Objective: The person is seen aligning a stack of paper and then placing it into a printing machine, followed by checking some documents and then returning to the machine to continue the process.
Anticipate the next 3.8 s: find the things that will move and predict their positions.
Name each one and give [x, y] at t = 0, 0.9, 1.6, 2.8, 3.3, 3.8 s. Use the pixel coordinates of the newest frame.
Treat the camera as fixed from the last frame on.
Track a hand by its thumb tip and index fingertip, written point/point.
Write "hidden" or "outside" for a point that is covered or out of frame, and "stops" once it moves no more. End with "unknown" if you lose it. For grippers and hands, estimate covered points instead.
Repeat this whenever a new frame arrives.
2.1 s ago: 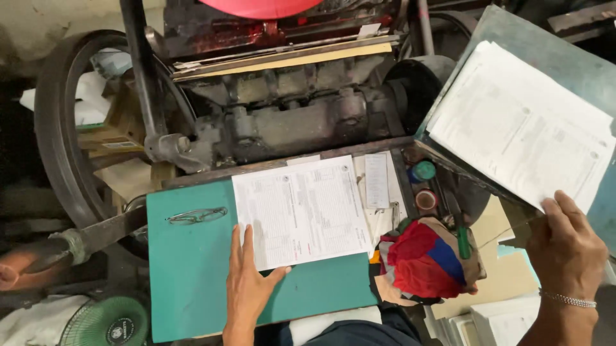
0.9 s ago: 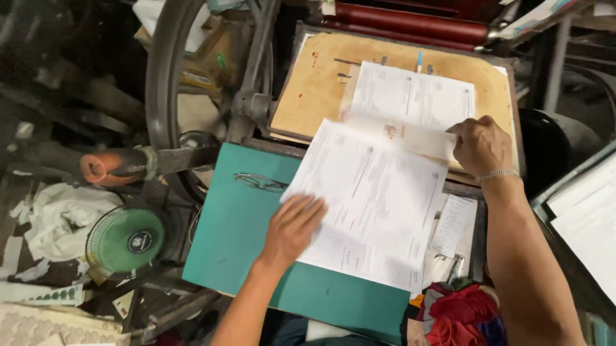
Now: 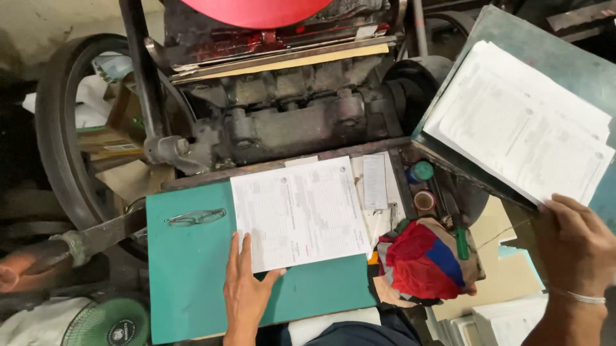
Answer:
white printed form sheet: hidden [304, 132] [309, 212] [309, 212] hidden hidden
white printed form sheet: [520, 133] [321, 97] hidden [292, 100] [301, 208] [302, 213]
white printed form sheet: hidden [469, 113] [469, 113] [336, 101] [300, 90] hidden
left hand: [282, 272]/[247, 235] [273, 163]/[272, 149] [290, 275]/[251, 236] [299, 149]/[279, 125] [275, 268]/[259, 241] [284, 271]/[251, 234]
right hand: [544, 208]/[548, 210] [367, 111]/[357, 114] [438, 172]/[447, 159] [392, 126]/[378, 130] [345, 106]/[331, 94] unknown

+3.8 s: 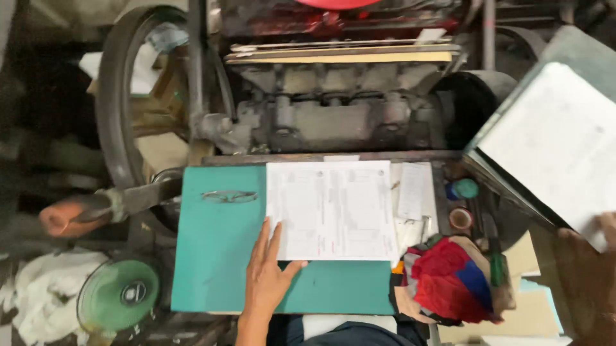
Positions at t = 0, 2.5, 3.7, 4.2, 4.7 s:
white printed form sheet: hidden [552, 174] hidden hidden [348, 92]
white printed form sheet: hidden [566, 90] [566, 90] [508, 110] [463, 126]
left hand: [302, 264]/[276, 223] [311, 227]/[289, 198] [314, 263]/[278, 221] [313, 257]/[278, 215] [353, 146]/[336, 110]

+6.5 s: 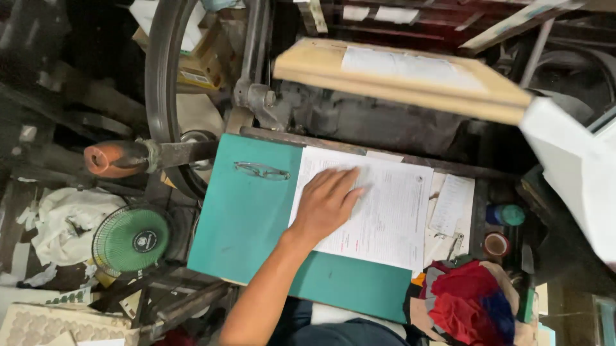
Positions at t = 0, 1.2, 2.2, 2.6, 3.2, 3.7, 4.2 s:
white printed form sheet: [577, 173] hidden [397, 83] [382, 110] [356, 203] stops
white printed form sheet: hidden [596, 171] [484, 114] [453, 98] hidden hidden [363, 203]
white printed form sheet: hidden hidden hidden [568, 171] [568, 171] outside [534, 173]
left hand: [360, 190]/[355, 169] [324, 261]/[301, 207] [378, 151]/[369, 121] [349, 138]/[349, 119] [318, 250]/[289, 205] [322, 248]/[300, 202] [368, 170]/[361, 138]
right hand: [581, 272]/[580, 265] [557, 234]/[600, 226] unknown

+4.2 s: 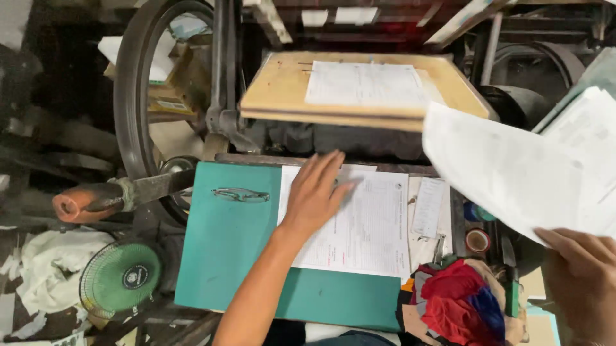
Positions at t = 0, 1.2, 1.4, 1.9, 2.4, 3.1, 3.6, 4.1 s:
white printed form sheet: [510, 175] hidden hidden hidden [359, 132] [347, 222] stops
white printed form sheet: [587, 125] [587, 125] [590, 180] [585, 189] [392, 105] [372, 83] stops
white printed form sheet: hidden hidden hidden hidden [553, 170] [553, 170] [604, 186] [543, 176]
left hand: [348, 187]/[337, 156] [316, 281]/[294, 229] [307, 276]/[284, 227] [319, 220]/[305, 195] [325, 154]/[330, 142] [319, 283]/[285, 231] [312, 271]/[287, 226] [345, 187]/[334, 159]
right hand: [548, 251]/[543, 233] [533, 231]/[560, 223] [601, 274]/[614, 273] [569, 310]/[586, 275] [445, 140]/[431, 138] [445, 176]/[447, 155] outside [542, 269]/[560, 236]

